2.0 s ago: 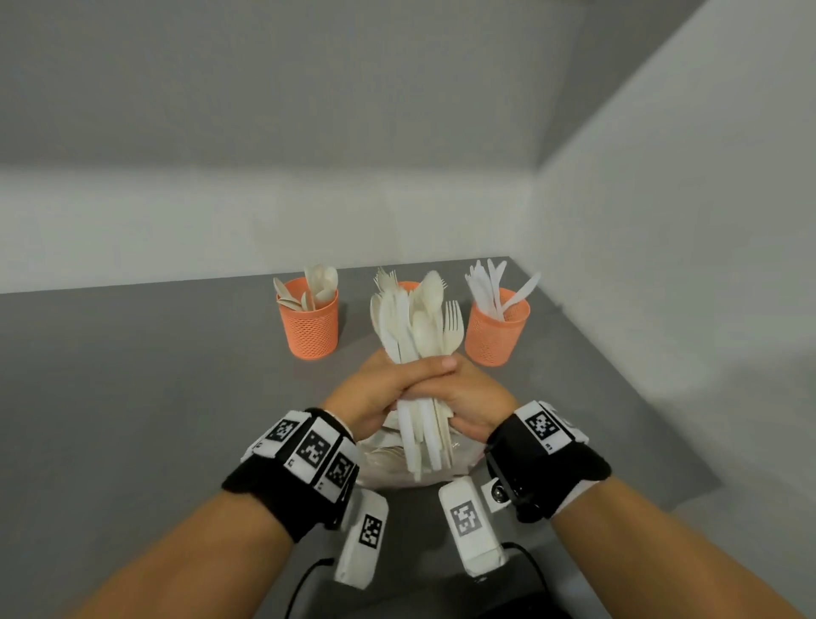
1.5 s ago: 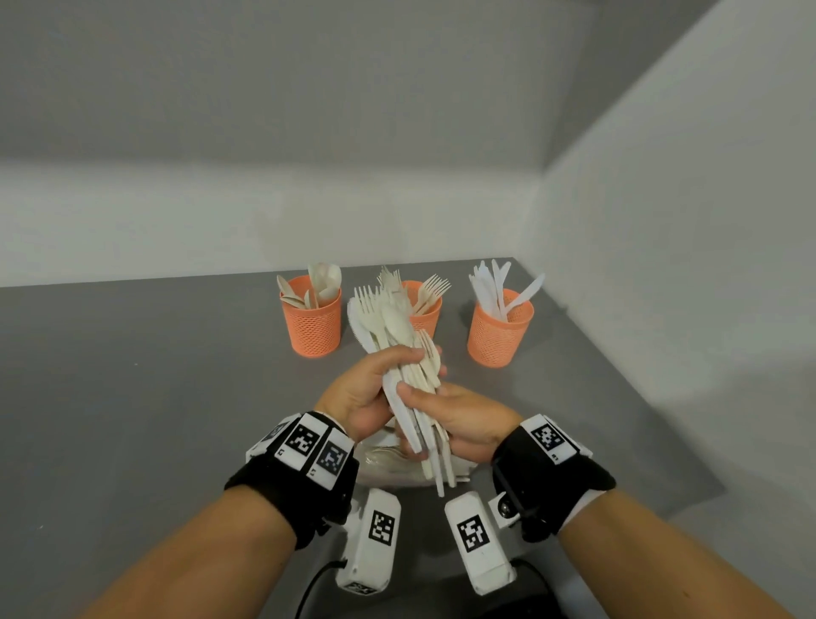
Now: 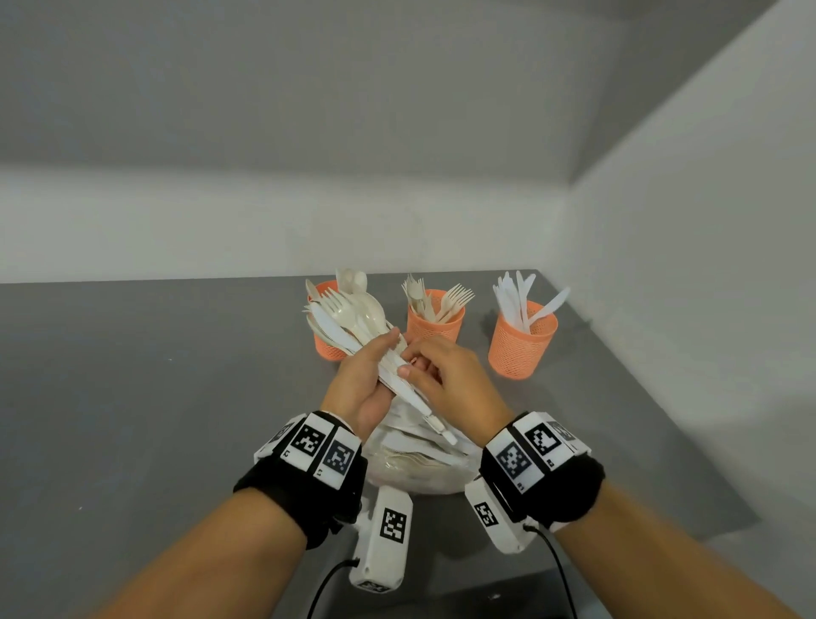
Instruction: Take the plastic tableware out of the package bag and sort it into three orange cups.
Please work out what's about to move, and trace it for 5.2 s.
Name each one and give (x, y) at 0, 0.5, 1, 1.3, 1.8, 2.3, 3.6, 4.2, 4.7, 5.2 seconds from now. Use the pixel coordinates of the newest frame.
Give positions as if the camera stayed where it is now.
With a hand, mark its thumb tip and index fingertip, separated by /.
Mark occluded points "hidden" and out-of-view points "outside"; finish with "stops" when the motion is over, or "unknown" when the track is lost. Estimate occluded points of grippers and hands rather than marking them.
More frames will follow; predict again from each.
bunch of mixed plastic cutlery: (379, 355) (378, 357) (374, 353) (364, 347) (355, 343) (375, 350) (380, 347) (374, 345) (362, 332) (358, 329)
few white plastic knives: hidden (393, 313) (393, 327) (405, 321) (427, 353) (384, 340) (462, 301) (421, 318) (434, 334) (436, 372)
left hand: (402, 333)/(412, 336) (401, 344)/(408, 329) (396, 339)/(411, 333) (388, 329)/(385, 325) (378, 329)/(377, 317) (402, 321)/(421, 336) (413, 347)/(416, 340) (406, 325)/(408, 328) (398, 318)/(383, 300) (383, 317)/(375, 302)
right hand: (398, 366)/(399, 356) (422, 354)/(411, 352) (406, 366)/(393, 349) (431, 364)/(411, 364) (451, 389)/(445, 393) (394, 381)/(389, 369) (433, 331)/(434, 329) (413, 358)/(410, 346) (418, 375)/(426, 371) (436, 397)/(433, 396)

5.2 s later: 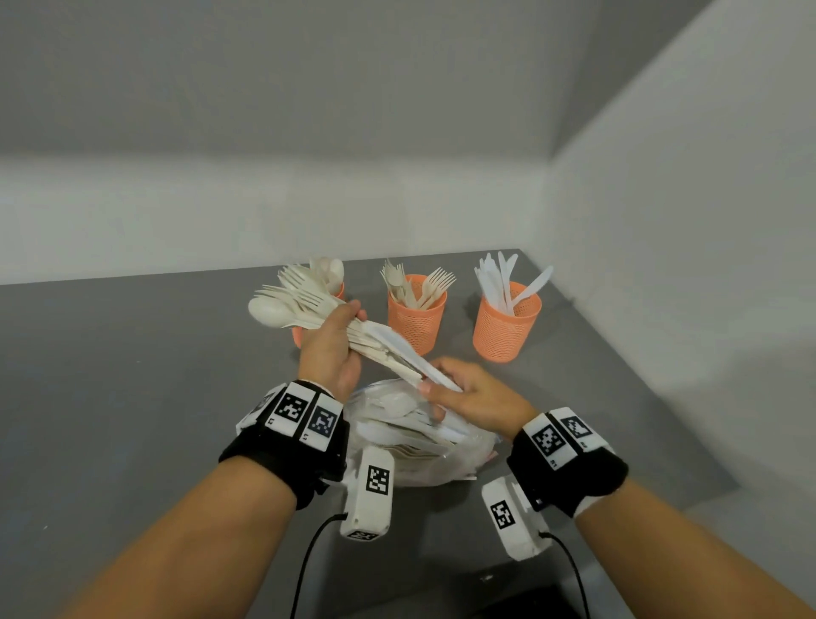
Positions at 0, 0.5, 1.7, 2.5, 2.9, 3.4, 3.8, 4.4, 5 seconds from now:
bunch of mixed plastic cutlery: (334, 320) (328, 321) (390, 319) (374, 322) (377, 328) (379, 330) (387, 331) (386, 345) (334, 337)
few white plastic knives: (418, 361) (489, 327) hidden hidden hidden hidden hidden hidden hidden
bunch of cream plastic forks: hidden hidden (444, 339) (443, 326) (435, 330) (433, 317) (418, 316) (420, 316) (483, 298)
left hand: (360, 306)/(351, 291) (357, 299)/(347, 284) (431, 311)/(438, 306) (404, 313)/(409, 318) (404, 312)/(415, 318) (406, 307)/(418, 299) (417, 333)/(433, 312) (412, 347)/(427, 323) (368, 329)/(365, 304)
right hand: (419, 386)/(416, 386) (484, 344)/(476, 346) (411, 330)/(408, 299) (421, 320)/(403, 334) (415, 323)/(401, 326) (410, 315)/(415, 303) (382, 310)/(394, 296) (383, 308)/(376, 294) (474, 249)/(480, 256)

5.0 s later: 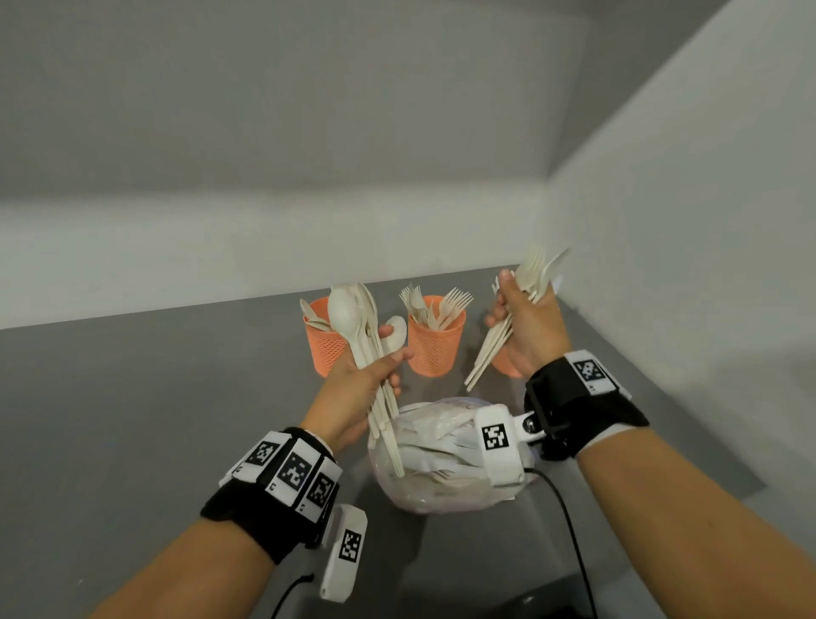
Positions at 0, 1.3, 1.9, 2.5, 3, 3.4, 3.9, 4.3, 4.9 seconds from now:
bunch of mixed plastic cutlery: (371, 364) (379, 313) (383, 312) (359, 310) (362, 312) (363, 303) (375, 314) (395, 321) (403, 334)
bunch of cream plastic forks: (513, 316) (440, 296) hidden hidden hidden hidden hidden hidden hidden
few cream plastic forks: hidden hidden hidden hidden hidden hidden (425, 269) (421, 279) (416, 310)
left hand: (405, 354)/(398, 329) (400, 301)/(416, 297) (410, 303)/(418, 295) (372, 289)/(378, 294) (379, 291)/(383, 290) (384, 284)/(386, 285) (399, 303)/(410, 301) (416, 307)/(434, 313) (423, 337)/(442, 327)
right hand: (501, 270)/(508, 277) (444, 262)/(431, 255) (397, 292)/(393, 297) (406, 334)/(394, 334) (417, 342)/(394, 306) (409, 327)/(404, 329) (406, 290)/(407, 291) (409, 283)/(396, 276) (397, 318)/(399, 331)

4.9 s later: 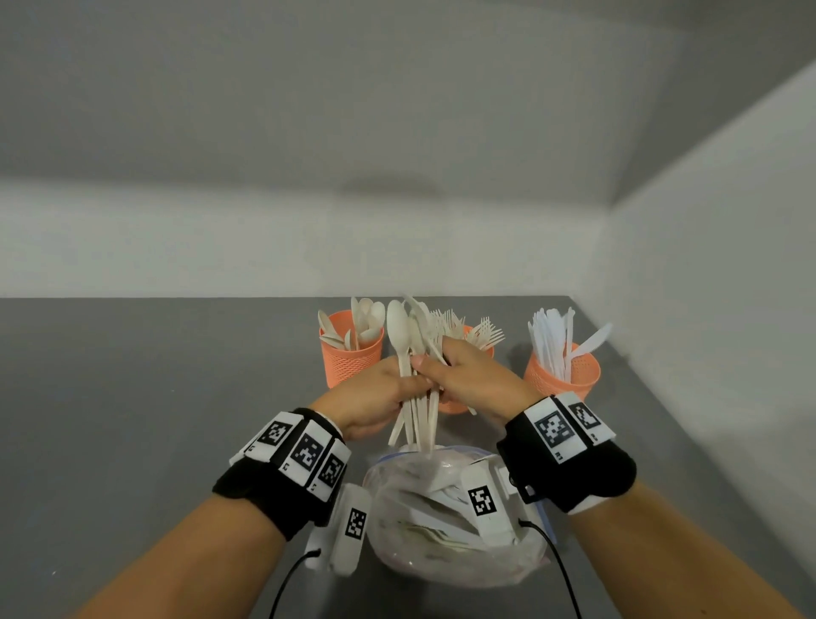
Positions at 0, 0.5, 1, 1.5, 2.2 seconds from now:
bunch of mixed plastic cutlery: (414, 370) (403, 362) (404, 360) (401, 359) (392, 350)
few cream plastic forks: (433, 345) (446, 332) (441, 347) (437, 337) (501, 308)
left hand: (436, 377)/(459, 369) (424, 359)/(440, 337) (433, 369)/(457, 342) (428, 357)/(448, 324) (411, 337)/(419, 329)
right hand: (411, 351)/(411, 366) (419, 339)/(412, 329) (404, 334)/(408, 337) (415, 326)/(395, 328) (480, 286)/(472, 296)

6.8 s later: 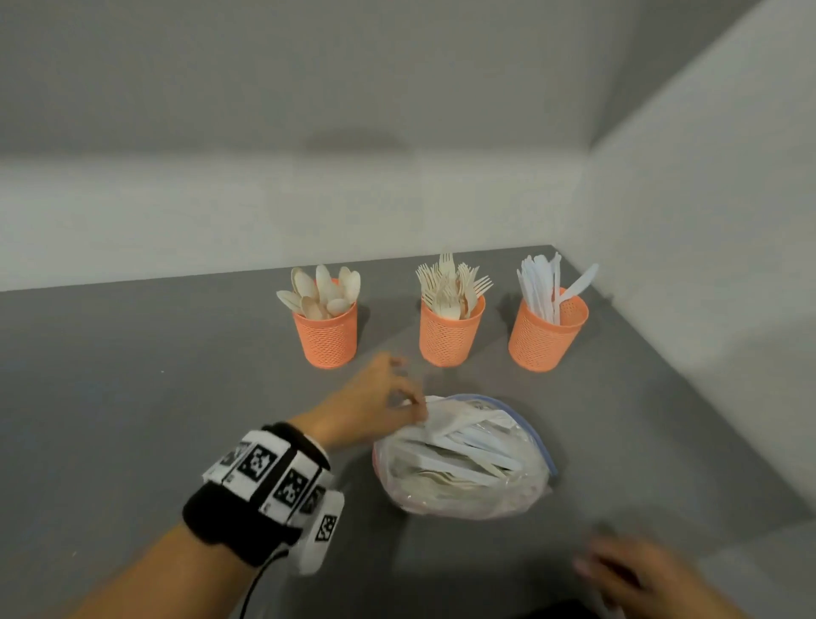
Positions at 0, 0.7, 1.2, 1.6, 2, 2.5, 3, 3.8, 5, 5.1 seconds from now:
clear plastic zip bag: (463, 457) (437, 447) (431, 451) (433, 448) (447, 459) (448, 455) (435, 450) (439, 458) stops
bunch of mixed plastic cutlery: hidden hidden (422, 450) (432, 438) (446, 433) (439, 447) (445, 434) (526, 352) (429, 359) (429, 359)
left hand: (423, 413)/(425, 413) (397, 412)/(402, 373) (373, 436)/(396, 400) (370, 440)/(394, 414) (413, 459)/(426, 420) (406, 429)/(410, 404) (391, 423)/(400, 387) (463, 400)/(460, 343) (459, 375)/(459, 364) (460, 384)/(459, 364)
right hand: (572, 574)/(583, 592) (427, 503)/(426, 428) (432, 484)/(435, 434) (442, 472)/(446, 439) (441, 460)/(446, 443) (443, 471)/(452, 453) (455, 469)/(444, 441) (488, 329)/(482, 355) (450, 337)/(455, 349) (451, 345)/(453, 367)

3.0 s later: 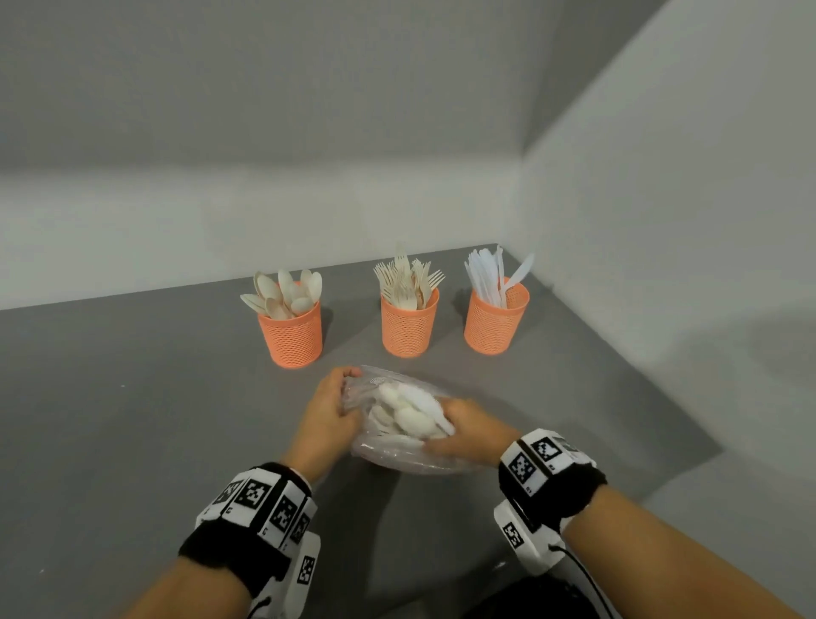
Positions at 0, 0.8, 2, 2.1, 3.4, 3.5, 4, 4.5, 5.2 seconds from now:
bunch of mixed plastic cutlery: (411, 412) (471, 322) (390, 340) (390, 340) (377, 344) (375, 344) (388, 340) (405, 318) (407, 318)
few white plastic knives: hidden hidden hidden hidden (431, 339) (433, 339) (442, 335) (470, 284) (468, 291)
left hand: (360, 407)/(366, 372) (421, 372)/(416, 324) (417, 352)/(416, 343) (418, 359)/(417, 343) (393, 356)/(417, 366) (395, 355)/(419, 368) (417, 344)/(426, 346) (400, 339)/(404, 327) (379, 335)/(386, 325)
right hand: (422, 442)/(411, 419) (438, 306)/(434, 330) (407, 319)/(412, 330) (408, 326)/(411, 345) (389, 336)/(387, 336) (400, 334)/(396, 343) (406, 319)/(401, 327) (432, 263)/(431, 273) (450, 255)/(445, 273)

